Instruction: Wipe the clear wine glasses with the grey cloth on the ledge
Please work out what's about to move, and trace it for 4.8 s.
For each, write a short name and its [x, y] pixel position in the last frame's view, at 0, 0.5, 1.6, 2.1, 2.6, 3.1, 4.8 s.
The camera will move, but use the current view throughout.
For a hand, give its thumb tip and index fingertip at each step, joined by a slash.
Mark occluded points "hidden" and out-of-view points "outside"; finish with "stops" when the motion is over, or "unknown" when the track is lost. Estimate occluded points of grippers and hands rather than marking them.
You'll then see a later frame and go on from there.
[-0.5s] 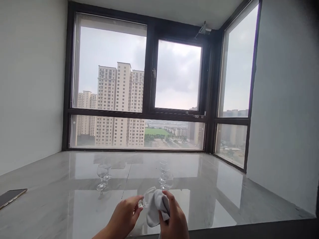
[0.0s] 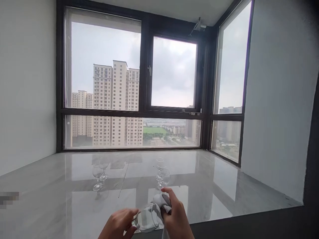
grey cloth: [162, 204] [159, 206] [157, 204] [149, 206] [155, 201] [161, 197] hidden
clear wine glass: [147, 218] [143, 184] [150, 171] stops
clear wine glass: [97, 177] [97, 177] [98, 176] [138, 187] [149, 192] [154, 205] [149, 184]
left hand: [138, 225]/[142, 214] [149, 187]/[146, 186] [104, 176]/[91, 172] [134, 196]/[136, 188] [143, 200]/[147, 194] [152, 207]/[147, 208] [150, 194]/[153, 184]
right hand: [160, 206]/[161, 192] [162, 199]/[165, 185] [159, 198]/[165, 186] [150, 204]/[156, 191] unknown

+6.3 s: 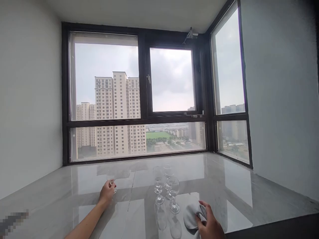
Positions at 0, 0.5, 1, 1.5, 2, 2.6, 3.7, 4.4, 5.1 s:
grey cloth: [193, 216] [195, 219] [182, 213] [187, 204] [182, 214] [196, 220] stops
clear wine glass: [159, 191] [159, 191] [159, 191] [159, 191] [159, 191] [159, 191] [159, 191] [159, 191] [107, 195]
clear wine glass: [112, 181] [170, 209] [168, 201] [173, 217] [160, 205] [162, 204] [108, 186] stops
left hand: [114, 183]/[114, 180] [159, 208]/[166, 204] [161, 209]/[165, 205] [163, 214]/[163, 220] [161, 201]/[159, 212] [163, 202]/[161, 210] [110, 191]/[110, 194] [156, 219]/[158, 203] [108, 223]/[113, 212]
right hand: [200, 212]/[198, 203] [199, 210]/[199, 202] [181, 215]/[180, 195] [186, 205]/[188, 189] [185, 203]/[189, 191] [199, 212]/[200, 199] [198, 214]/[199, 202] stops

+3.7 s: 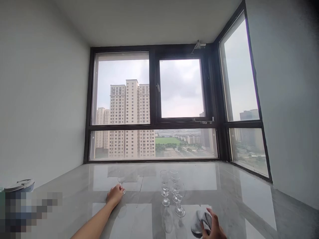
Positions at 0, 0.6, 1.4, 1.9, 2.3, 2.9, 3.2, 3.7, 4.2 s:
clear wine glass: [165, 192] [165, 192] [121, 189] [115, 189] stops
left hand: [123, 188]/[122, 190] [163, 217]/[165, 203] [121, 214]/[125, 205] [115, 208]/[116, 209] [116, 209]/[115, 210] [116, 209]/[115, 210] [117, 210]/[119, 202] [120, 208]/[121, 211] [162, 213]/[164, 199]

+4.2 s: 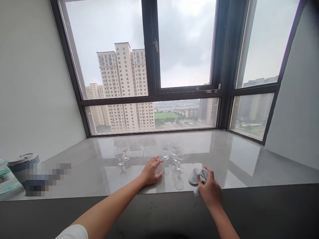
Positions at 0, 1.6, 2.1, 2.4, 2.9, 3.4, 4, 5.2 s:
clear wine glass: [165, 148] [125, 166] [114, 163] stops
clear wine glass: [178, 159] [178, 159] [178, 159] [178, 159] [178, 159] [167, 162] [133, 150] [133, 151]
clear wine glass: [176, 152] [176, 152] [176, 152] [176, 152] [176, 152] [176, 152] [176, 152] [152, 160]
left hand: [162, 173]/[164, 162] [125, 192]/[131, 178] [116, 186]/[119, 176] unknown

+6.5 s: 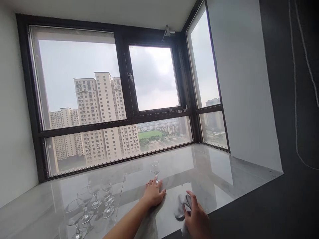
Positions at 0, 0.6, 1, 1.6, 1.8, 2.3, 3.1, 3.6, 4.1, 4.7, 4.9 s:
grey cloth: [183, 207] [183, 207] [182, 205] [184, 206] [185, 205] [184, 199] [181, 199] [177, 197] [151, 190] [162, 190] [156, 191]
clear wine glass: [156, 175] [116, 209] [109, 212] [135, 176] [139, 178] [144, 182] [146, 183] [146, 182] [149, 196] [149, 193] [148, 190]
left hand: [165, 190]/[161, 181] [127, 237]/[129, 221] [120, 218]/[117, 231] [138, 191]/[140, 190] [138, 190]/[139, 186] [142, 193]/[145, 186] [142, 193]/[144, 186] [142, 194]/[145, 186] [143, 199]/[148, 197] [144, 197]/[145, 200] [145, 197]/[145, 200]
right hand: [188, 206]/[186, 193] [187, 206]/[186, 193] [186, 203]/[185, 193] [186, 204]/[188, 193] [186, 203]/[188, 192] [191, 199]/[191, 189] [184, 198]/[187, 187] [182, 192]/[185, 182] [155, 195]/[155, 178] [164, 188]/[166, 176] [160, 189]/[165, 180]

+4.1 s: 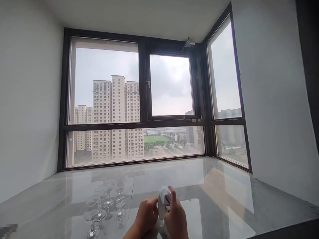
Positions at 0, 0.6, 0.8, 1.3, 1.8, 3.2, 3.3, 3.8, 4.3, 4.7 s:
grey cloth: [164, 199] [176, 201] [170, 201] [159, 191] [172, 205] [174, 211] [174, 211] [174, 210] [173, 210] [170, 214]
clear wine glass: [120, 203] [120, 203] [120, 203] [120, 203] [120, 203] [120, 203] [120, 203] [120, 203] [128, 189] [160, 189]
clear wine glass: [162, 204] [163, 201] [163, 198] [158, 196] [156, 194] [159, 181] stops
left hand: [154, 207]/[159, 205] [157, 205]/[157, 208] [157, 205]/[157, 208] [155, 200]/[154, 204] [154, 201]/[155, 198] [151, 193]/[155, 192] [147, 197]/[150, 194] [125, 196]/[112, 192] [131, 198]/[127, 191] [161, 195]/[159, 183]
right hand: [168, 204]/[169, 187] [180, 199]/[181, 187] [174, 200]/[179, 191] [164, 194]/[167, 183] [180, 209]/[179, 193] [182, 223]/[177, 199] [182, 223]/[177, 199] [182, 224]/[178, 199] [171, 229]/[174, 197] [177, 230]/[172, 197]

